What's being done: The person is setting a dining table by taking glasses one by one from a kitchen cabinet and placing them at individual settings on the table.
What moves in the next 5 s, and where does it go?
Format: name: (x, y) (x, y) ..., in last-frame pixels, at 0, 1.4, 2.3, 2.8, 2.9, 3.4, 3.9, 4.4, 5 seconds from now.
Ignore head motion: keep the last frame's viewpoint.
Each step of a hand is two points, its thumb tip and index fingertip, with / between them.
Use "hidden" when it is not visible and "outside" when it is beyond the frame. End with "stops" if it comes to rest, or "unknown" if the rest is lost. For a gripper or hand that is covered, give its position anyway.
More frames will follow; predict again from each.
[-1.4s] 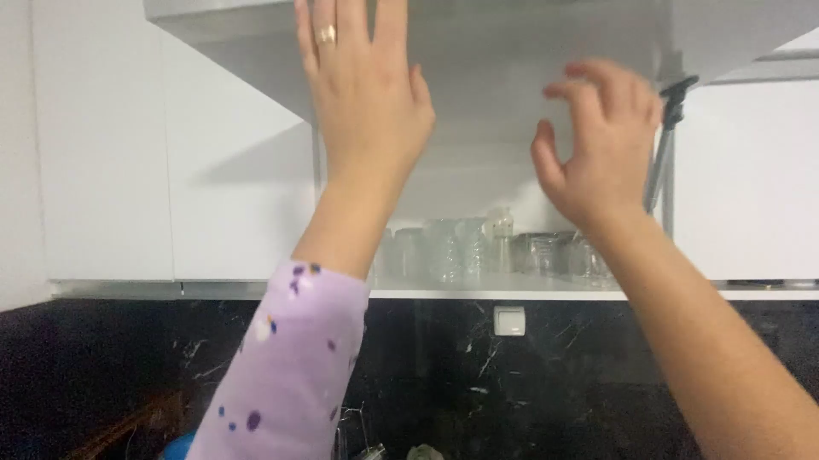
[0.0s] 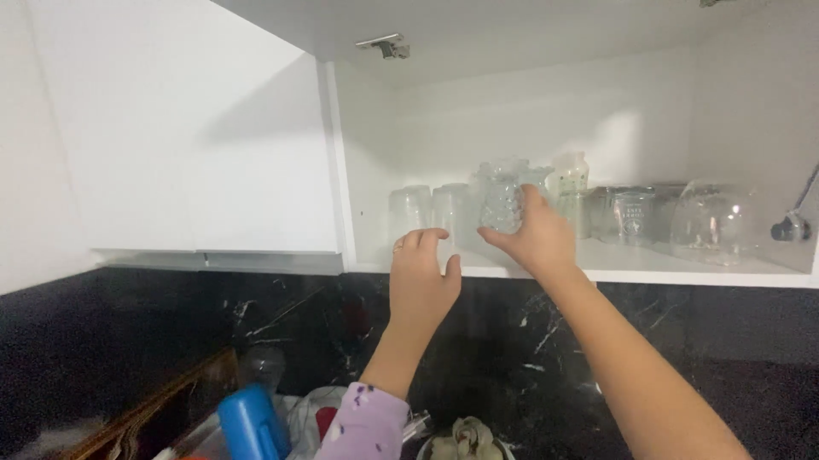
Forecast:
footed cut-glass goblet: (502, 204) outside hidden hidden hidden hidden hidden hidden hidden
left hand: (455, 257)/(448, 234) outside unknown
right hand: (477, 231)/(524, 193) outside unknown

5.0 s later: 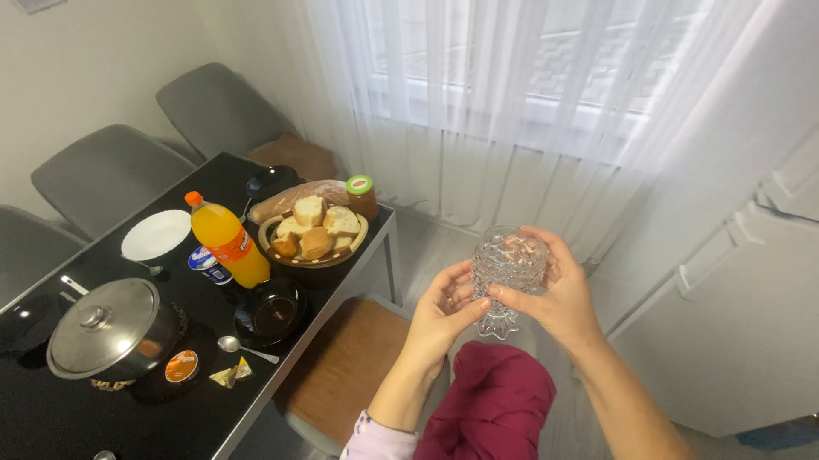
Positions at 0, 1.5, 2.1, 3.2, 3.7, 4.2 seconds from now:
footed cut-glass goblet: (508, 277) (264, 211) (150, 153) (212, 188) (222, 195) (221, 197)
left hand: (495, 307)/(472, 265) (297, 251)/(279, 199) (192, 196)/(182, 158) (236, 206)/(213, 195) (244, 211)/(219, 202) (235, 204)/(210, 197)
right hand: (487, 296)/(521, 233) (274, 248)/(311, 193) (228, 210)/(253, 170) (384, 264)/(383, 249) unknown

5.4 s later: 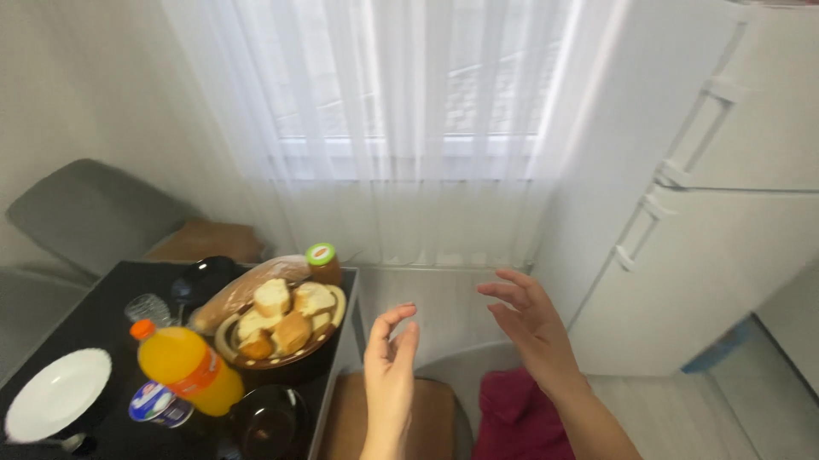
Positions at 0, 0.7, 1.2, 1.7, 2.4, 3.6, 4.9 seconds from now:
left hand: (410, 328)/(413, 314) (596, 366)/(605, 352) outside outside outside outside outside
right hand: (497, 305)/(495, 276) (706, 363)/(698, 323) outside outside outside outside outside

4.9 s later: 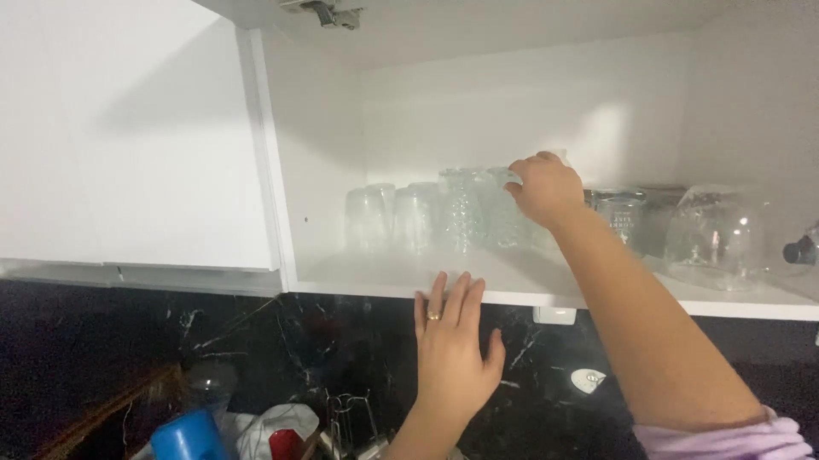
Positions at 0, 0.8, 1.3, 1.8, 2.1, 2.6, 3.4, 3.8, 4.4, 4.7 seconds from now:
footed cut-glass goblet: (514, 211) (523, 210) (578, 278) outside hidden hidden hidden hidden hidden hidden
left hand: (494, 330)/(482, 286) (501, 337)/(483, 290) (591, 402)/(498, 332) outside unknown
right hand: (511, 185)/(514, 172) (550, 178)/(552, 191) (639, 237)/(639, 224) outside outside unknown

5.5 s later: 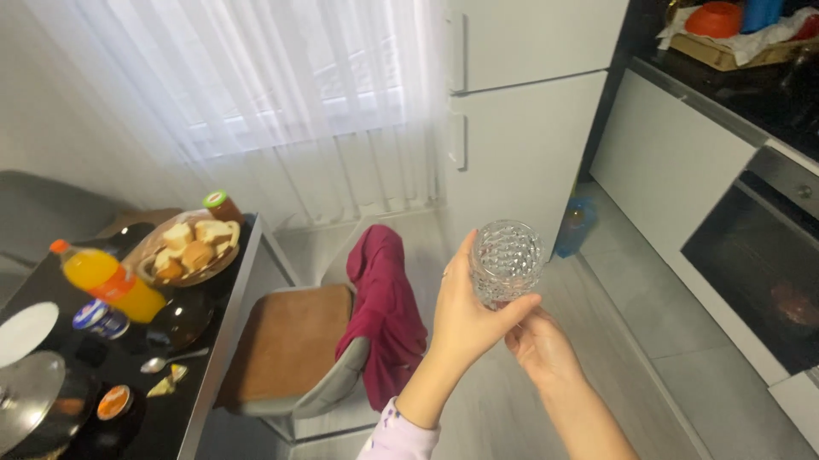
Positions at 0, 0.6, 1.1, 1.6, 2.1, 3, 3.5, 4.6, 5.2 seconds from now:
footed cut-glass goblet: (505, 263) (378, 322) (213, 282) (130, 308) (160, 349) (150, 349) (144, 349) (136, 329) hidden
left hand: (535, 300)/(472, 232) (426, 341)/(380, 289) (267, 303)/(235, 274) (195, 324)/(167, 318) (206, 358)/(175, 361) (196, 353)/(166, 362) (188, 351)/(155, 361) (312, 270)/(304, 261) (541, 218)/(534, 208)
right hand: (511, 302)/(508, 292) (433, 337)/(431, 327) (304, 316)/(300, 313) (263, 337)/(265, 338) (266, 350)/(268, 352) (272, 350)/(274, 352) (275, 349)/(279, 351) (356, 254)/(357, 249) (599, 190)/(589, 181)

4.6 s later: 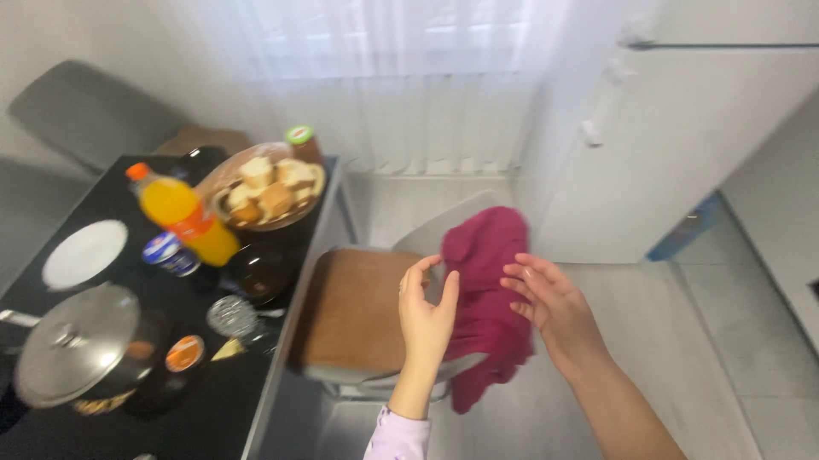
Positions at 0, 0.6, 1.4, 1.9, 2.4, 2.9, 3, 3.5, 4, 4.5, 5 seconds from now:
left hand: (454, 276)/(440, 260) outside outside outside outside outside outside outside outside outside outside
right hand: (526, 272)/(516, 259) outside outside outside outside outside outside outside outside outside unknown

